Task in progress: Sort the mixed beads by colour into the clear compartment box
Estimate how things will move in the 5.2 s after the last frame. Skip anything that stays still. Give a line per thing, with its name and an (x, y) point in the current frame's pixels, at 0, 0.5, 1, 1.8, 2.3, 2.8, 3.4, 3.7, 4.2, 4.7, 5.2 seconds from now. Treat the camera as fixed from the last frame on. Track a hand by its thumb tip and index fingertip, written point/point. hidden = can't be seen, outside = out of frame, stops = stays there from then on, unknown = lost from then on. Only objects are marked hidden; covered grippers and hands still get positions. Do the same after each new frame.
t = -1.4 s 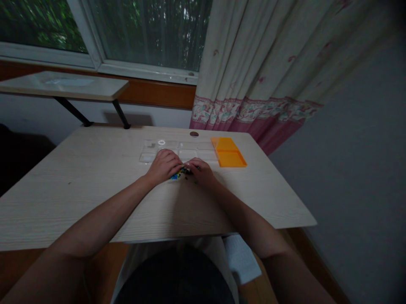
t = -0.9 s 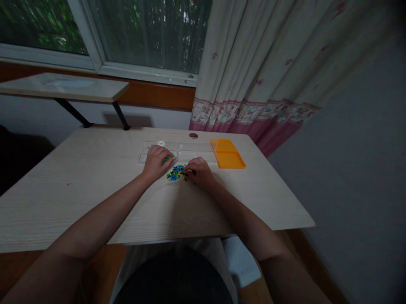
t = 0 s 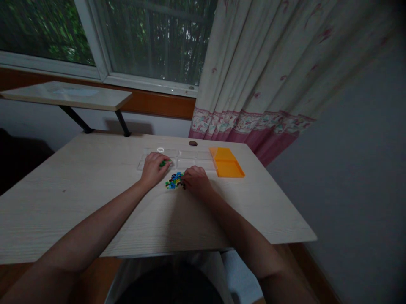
left hand: (171, 163)/(169, 162) (169, 162)/(167, 161) (164, 159)/(164, 159) (183, 178)/(180, 175) (176, 170)/(176, 167) (167, 160)/(166, 161) (167, 160)/(166, 162) (167, 159)/(165, 163) (166, 160)/(165, 161) (164, 159)/(166, 155) (180, 177)/(184, 172)
right hand: (183, 181)/(182, 181) (184, 178)/(184, 176) (188, 172)/(187, 173) (183, 175)/(182, 177) (186, 171)/(184, 172) (186, 176)/(183, 174) (186, 176)/(186, 176) (185, 177)/(183, 174) (187, 176)/(186, 176) stops

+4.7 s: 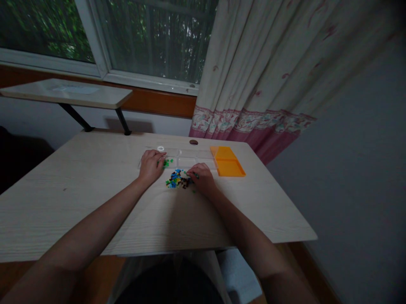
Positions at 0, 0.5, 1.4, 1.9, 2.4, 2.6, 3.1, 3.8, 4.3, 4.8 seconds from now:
left hand: (164, 158)/(166, 154) (181, 176)/(185, 171) (171, 162)/(170, 165) (165, 160)/(165, 157) (183, 179)/(183, 174) (181, 176)/(179, 173) (162, 156)/(162, 158) (162, 157)/(164, 155) (168, 162)/(172, 158) (181, 178)/(184, 171)
right hand: (188, 173)/(188, 173) (187, 172)/(186, 173) (189, 176)/(189, 175) (190, 172)/(189, 172) (185, 176)/(183, 177) (186, 174)/(183, 175) (181, 183)/(177, 178) (180, 183)/(177, 181) (183, 176)/(181, 176) (183, 173)/(183, 174)

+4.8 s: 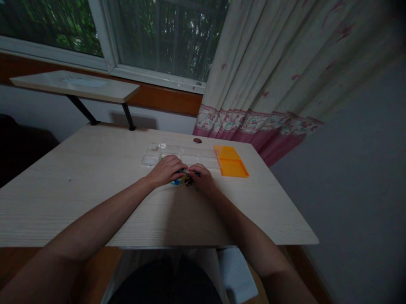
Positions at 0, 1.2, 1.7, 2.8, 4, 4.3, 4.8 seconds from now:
left hand: (185, 175)/(187, 169) (169, 154)/(169, 156) (170, 154)/(169, 155) (183, 172)/(186, 169) (171, 157)/(171, 154) stops
right hand: (187, 171)/(186, 172) (181, 180)/(178, 178) (184, 175)/(182, 175) (188, 169)/(184, 172) (181, 180)/(180, 177) (183, 180)/(179, 178) (184, 176)/(183, 177)

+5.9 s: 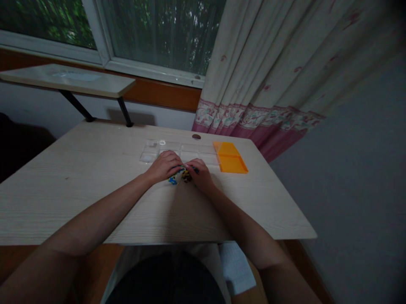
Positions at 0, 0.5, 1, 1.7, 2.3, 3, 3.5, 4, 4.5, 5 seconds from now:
left hand: (182, 169)/(182, 167) (172, 152)/(173, 156) (170, 151)/(171, 155) (170, 151)/(171, 155) (167, 149)/(166, 152) (179, 162)/(180, 160) (183, 170)/(184, 167) (179, 162)/(179, 161) (170, 153)/(169, 153) (170, 154)/(169, 153)
right hand: (186, 165)/(184, 167) (178, 178)/(175, 175) (182, 176)/(179, 173) (183, 175)/(181, 175) (186, 169)/(185, 169) (188, 166)/(188, 166) (186, 166)/(185, 169) (186, 167)/(184, 168) (182, 178)/(175, 174) (181, 178)/(179, 174)

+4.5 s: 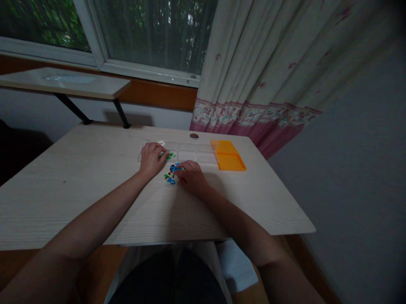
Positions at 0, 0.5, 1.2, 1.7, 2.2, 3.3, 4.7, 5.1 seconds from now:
left hand: (168, 153)/(166, 153) (168, 154)/(167, 153) (168, 154)/(167, 153) (174, 158)/(174, 158) (180, 170)/(182, 166) (165, 151)/(164, 154) (181, 170)/(182, 164) (181, 170)/(182, 167)
right hand: (181, 177)/(173, 174) (180, 177)/(177, 173) (181, 175)/(180, 173) (182, 171)/(181, 171) (183, 167)/(182, 168) (198, 167)/(197, 167) (187, 165)/(185, 167) (183, 167)/(183, 169)

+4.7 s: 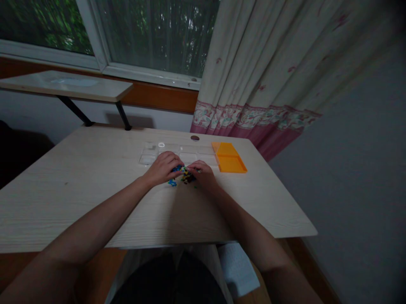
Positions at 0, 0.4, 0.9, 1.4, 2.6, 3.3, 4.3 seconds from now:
left hand: (182, 172)/(183, 166) (182, 172)/(183, 169) (169, 155)/(169, 156) (167, 154)/(168, 155) (181, 171)/(182, 167) (177, 162)/(176, 162) (177, 161)/(175, 162)

